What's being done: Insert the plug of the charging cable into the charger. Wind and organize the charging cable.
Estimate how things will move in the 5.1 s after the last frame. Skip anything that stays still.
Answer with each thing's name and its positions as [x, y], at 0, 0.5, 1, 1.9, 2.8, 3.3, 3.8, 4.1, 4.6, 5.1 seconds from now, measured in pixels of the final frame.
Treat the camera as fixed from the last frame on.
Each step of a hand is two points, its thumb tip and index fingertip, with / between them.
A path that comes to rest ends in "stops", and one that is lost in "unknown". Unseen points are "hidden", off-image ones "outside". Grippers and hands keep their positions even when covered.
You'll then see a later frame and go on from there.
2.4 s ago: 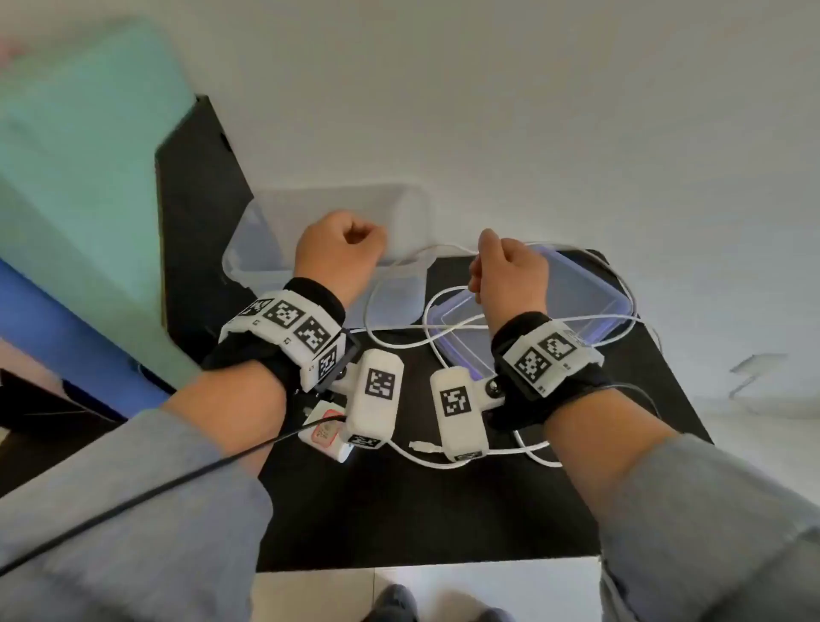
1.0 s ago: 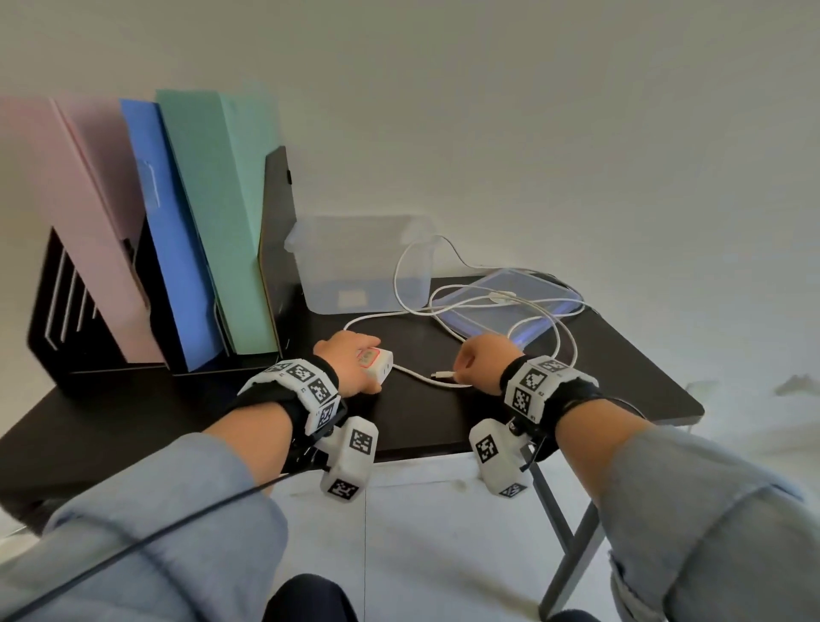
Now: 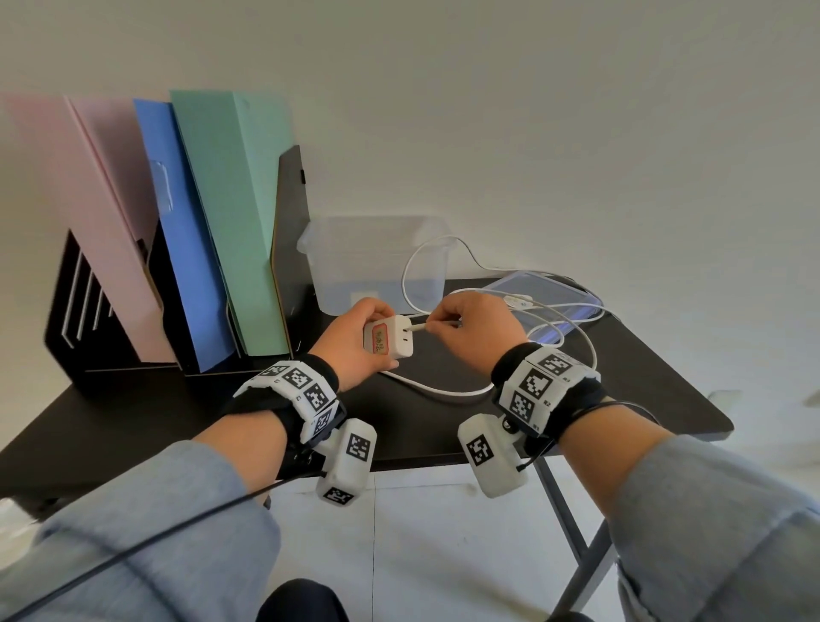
white charger with orange label: [389, 337] [392, 331] [397, 330] [331, 336] [298, 305] [326, 309] [328, 326] [316, 324] [363, 349] [368, 343]
white charging cable: [525, 314] [529, 314] [520, 310] [400, 316] [440, 298] [376, 322] [403, 314] [431, 310] [395, 279] [433, 284]
left hand: [400, 362]/[394, 317] [402, 355]/[398, 308] [416, 357]/[404, 308] [324, 276]/[340, 304] [229, 169]/[256, 196] [304, 190]/[343, 209] [334, 202]/[367, 234] [317, 213]/[350, 247] [357, 213]/[345, 253] [341, 191]/[350, 224]
right hand: [431, 319]/[427, 327] [431, 314]/[427, 322] [414, 298]/[409, 305] [393, 184]/[386, 197] [449, 225]/[451, 254] [359, 269]/[375, 286] [380, 244]/[378, 222] [421, 202]/[409, 216] [393, 189]/[374, 190] [405, 178]/[398, 216]

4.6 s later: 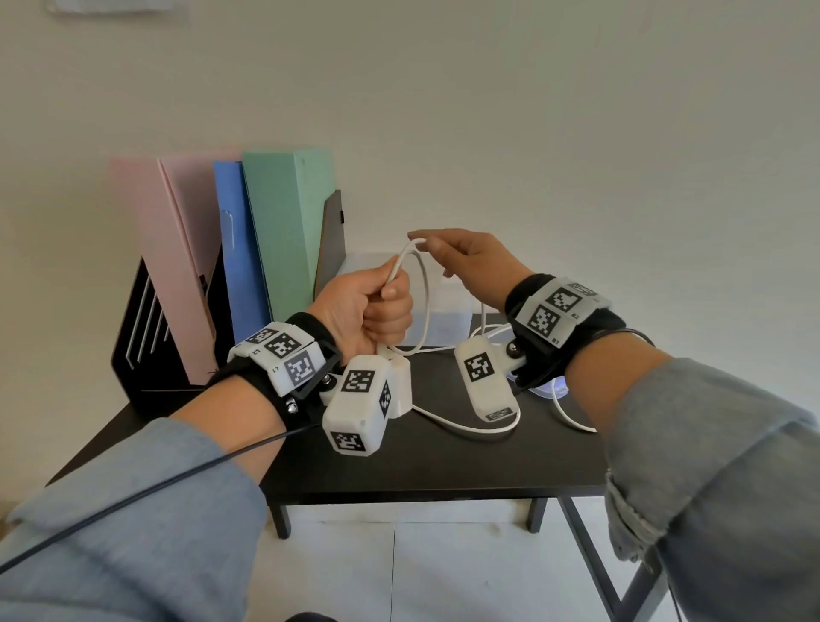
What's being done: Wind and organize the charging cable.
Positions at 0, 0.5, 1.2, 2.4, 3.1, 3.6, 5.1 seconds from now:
white charger with orange label: [398, 382] [402, 377] [357, 358] [379, 366] [389, 369] [395, 372] [383, 349]
white charging cable: [425, 314] [462, 320] [435, 258] [417, 291] [424, 333] [420, 298] [394, 294]
left hand: [396, 258]/[386, 295] [382, 238]/[390, 268] [310, 225]/[318, 250] [402, 256]/[412, 287] [369, 242]/[383, 269] [350, 239]/[367, 258] [331, 240]/[346, 253]
right hand: [428, 237]/[410, 236] [440, 227]/[432, 260] [501, 280]/[513, 303] [401, 301]/[392, 252] [426, 256]/[433, 303] [435, 261]/[428, 317] [494, 266]/[498, 276]

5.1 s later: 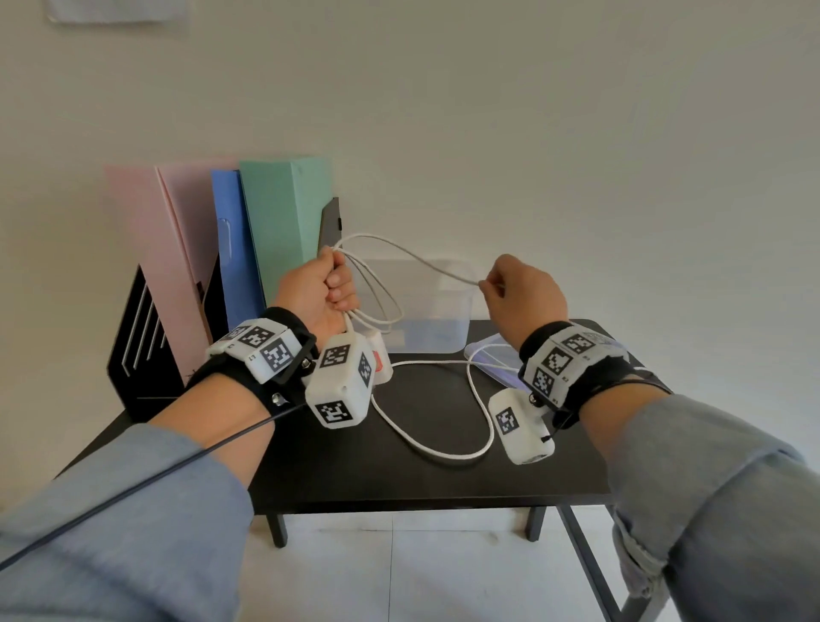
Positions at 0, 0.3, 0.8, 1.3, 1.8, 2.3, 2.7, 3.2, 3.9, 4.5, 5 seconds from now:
white charger with orange label: [379, 357] [386, 345] [363, 347] [369, 350] [375, 353] [392, 366] [401, 371] [408, 383] [412, 372] [348, 346] hidden
white charging cable: [391, 301] [399, 293] [366, 305] [366, 321] [407, 312] [394, 316] [422, 309] [434, 352] [423, 290] [366, 281] [376, 293]
left hand: [328, 248]/[342, 261] [343, 243]/[358, 259] [301, 255]/[316, 267] [320, 271]/[330, 283] [358, 256]/[375, 272] [392, 269]/[403, 289] [391, 268]/[407, 289] [400, 253]/[409, 287] [370, 243]/[374, 274] [273, 237]/[283, 256] [311, 252]/[326, 275]
right hand: [490, 274]/[495, 284] [476, 303]/[442, 289] [492, 290]/[488, 325] [470, 316]/[466, 325] [439, 352]/[447, 364] [400, 315]/[395, 322] [427, 257]/[429, 260] [428, 251]/[432, 281] [434, 309]/[425, 307] [540, 304]/[526, 315] [529, 292]/[524, 298]

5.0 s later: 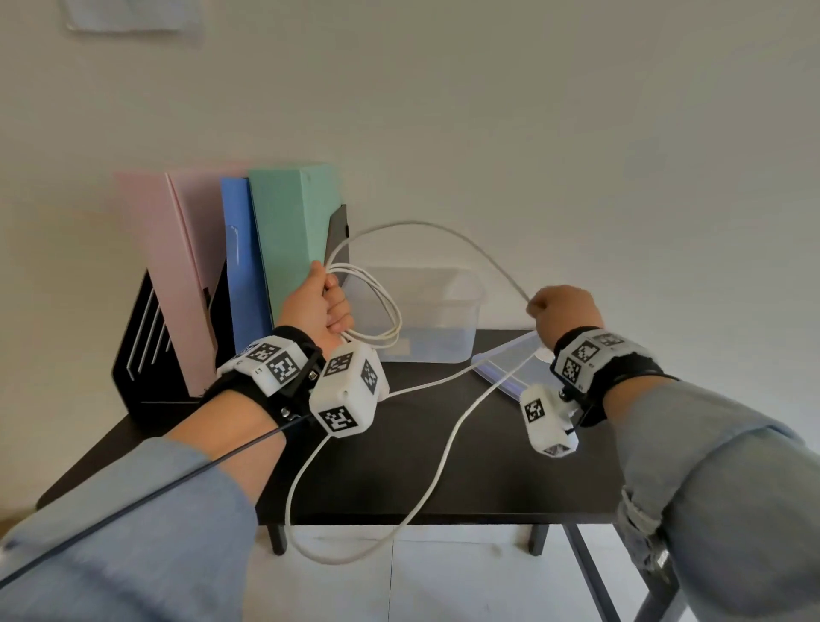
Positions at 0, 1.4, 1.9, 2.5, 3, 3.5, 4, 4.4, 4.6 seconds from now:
white charger with orange label: hidden [412, 367] [397, 380] [387, 365] [391, 353] hidden hidden hidden hidden
white charging cable: [382, 301] [427, 311] [448, 318] [433, 307] [433, 283] [423, 320] [377, 321] [386, 323] [400, 325]
left hand: [317, 260]/[332, 284] [418, 273]/[430, 290] [431, 294]/[431, 318] [386, 264]/[391, 289] [390, 252]/[395, 277] [383, 273]/[383, 297] [339, 292]/[345, 312] [337, 281]/[343, 301] [352, 282]/[359, 302]
right hand: [537, 304]/[532, 310] [436, 309]/[449, 310] [466, 327]/[484, 309] [489, 309]/[511, 331] [566, 193]/[552, 184] [496, 374]/[506, 308] [602, 286]/[590, 305] [551, 357]/[553, 350] [459, 300]/[453, 316]

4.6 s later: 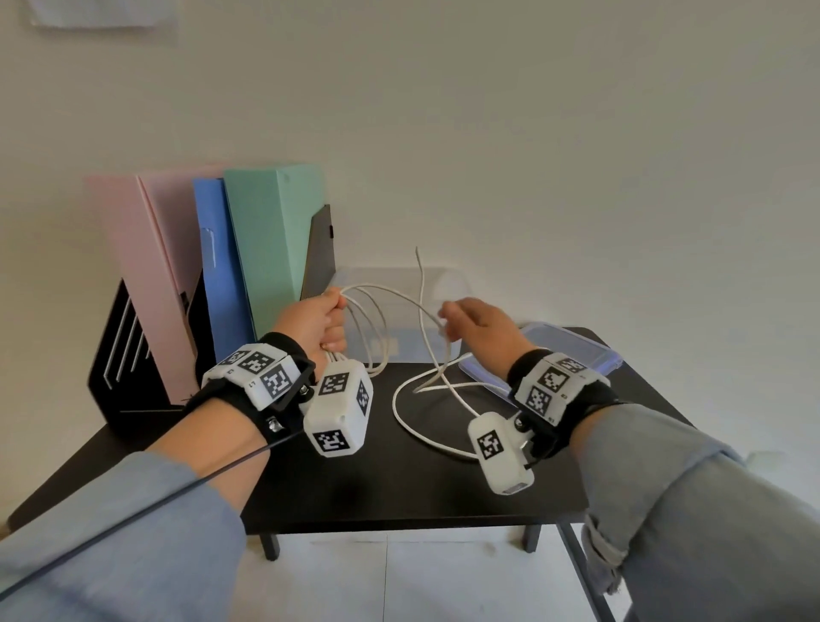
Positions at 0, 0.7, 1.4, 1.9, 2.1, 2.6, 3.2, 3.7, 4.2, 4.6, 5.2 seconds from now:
white charger with orange label: hidden [346, 379] [359, 364] [388, 387] [369, 393] [346, 404] [373, 398] [376, 391] [368, 379] [378, 395] [369, 403]
white charging cable: [384, 327] [370, 307] [375, 318] [394, 334] [396, 337] [398, 350] [391, 316] [374, 314] [381, 328] [385, 329] [403, 321]
left hand: [335, 285]/[342, 305] [298, 268]/[302, 281] [352, 271]/[362, 288] [398, 284]/[412, 305] [392, 289]/[397, 312] [406, 310]/[384, 331] [335, 269]/[323, 305] [315, 274]/[323, 298] [349, 280]/[365, 301] [377, 292]/[395, 306] [433, 318]/[409, 341]
right hand: [444, 301]/[439, 317] [480, 341]/[486, 350] [430, 320]/[422, 325] [399, 322]/[398, 323] [403, 324]/[412, 296] [465, 284]/[477, 295] [502, 316]/[499, 335] [490, 331]/[489, 340] [429, 346]/[431, 344] [407, 340]/[399, 334] [420, 319]/[435, 317]

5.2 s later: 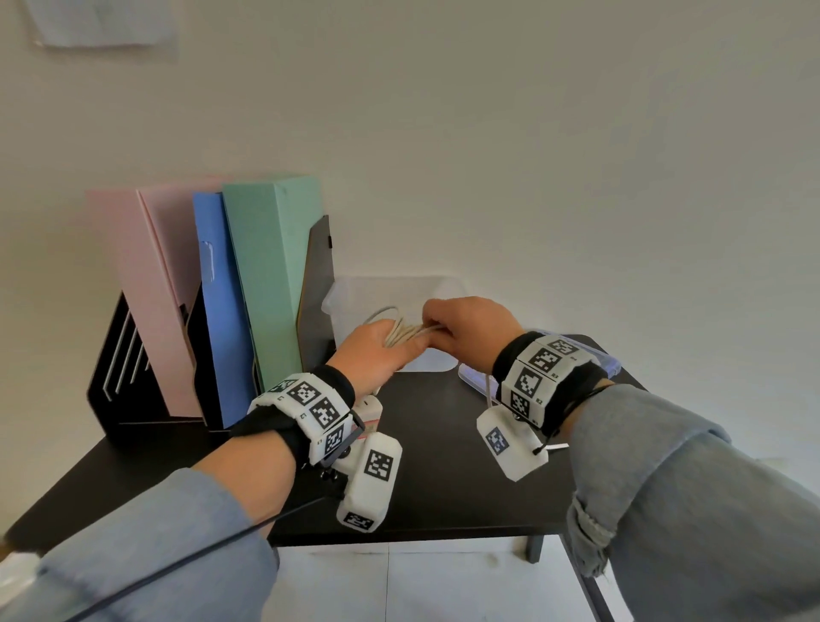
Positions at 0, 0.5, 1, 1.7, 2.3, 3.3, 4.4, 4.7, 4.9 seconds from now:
white charger with orange label: [366, 413] [349, 401] [356, 413] [365, 431] [372, 408] [370, 413] [371, 397] [363, 398] [363, 392]
white charging cable: [400, 331] [372, 343] [370, 335] [364, 339] [374, 350] [361, 333] [375, 336] [369, 344] [353, 341]
left hand: [430, 328]/[406, 351] [360, 300]/[364, 322] [331, 296]/[336, 318] [327, 311]/[323, 327] [320, 307]/[330, 311] [316, 297]/[321, 312] [362, 300]/[371, 319] [356, 306]/[358, 324] [342, 303]/[353, 321]
right hand: [417, 329]/[432, 327] [473, 354]/[498, 360] [526, 396]/[537, 378] [532, 308]/[515, 305] [461, 371]/[439, 367] [479, 353]/[486, 372] [423, 336]/[398, 333] [437, 348]/[391, 343] [377, 371]/[359, 346]

